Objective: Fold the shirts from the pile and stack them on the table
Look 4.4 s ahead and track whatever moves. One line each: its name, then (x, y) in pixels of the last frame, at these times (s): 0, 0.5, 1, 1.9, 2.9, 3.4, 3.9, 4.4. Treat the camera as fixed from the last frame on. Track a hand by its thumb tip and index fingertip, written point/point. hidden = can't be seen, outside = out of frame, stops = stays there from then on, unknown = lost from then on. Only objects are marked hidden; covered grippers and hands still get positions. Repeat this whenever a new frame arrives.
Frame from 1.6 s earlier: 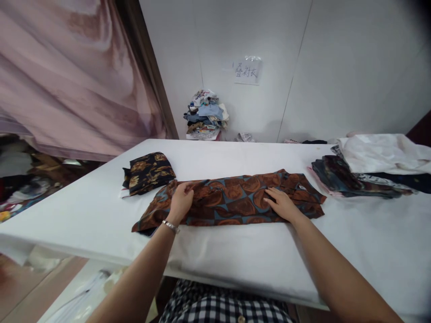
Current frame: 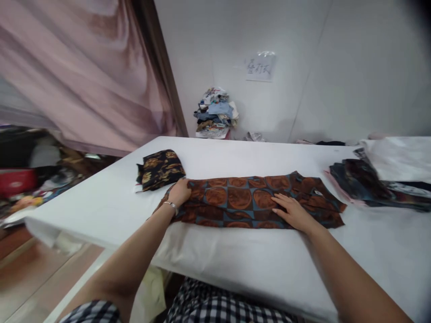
brown and teal patterned shirt: (251, 203) (254, 204) (252, 204) (265, 202) (252, 204) stops
left hand: (191, 188)/(191, 181) (197, 186)/(189, 181) (198, 183)/(191, 187) (226, 181)/(219, 182) (209, 193)/(204, 196) (203, 205)/(195, 197) (196, 221)/(189, 211) (202, 206)/(203, 206)
right hand: (273, 209)/(270, 198) (274, 209)/(271, 200) (274, 210)/(270, 200) (274, 209)/(270, 199) (265, 220)/(258, 210) (267, 218)/(260, 208) (268, 217)/(262, 208) (270, 211)/(262, 204)

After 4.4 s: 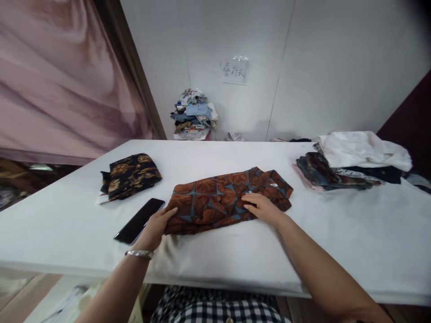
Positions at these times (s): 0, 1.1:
brown and teal patterned shirt: (228, 199) (246, 195)
left hand: (179, 208)/(181, 208) (225, 199)/(223, 197)

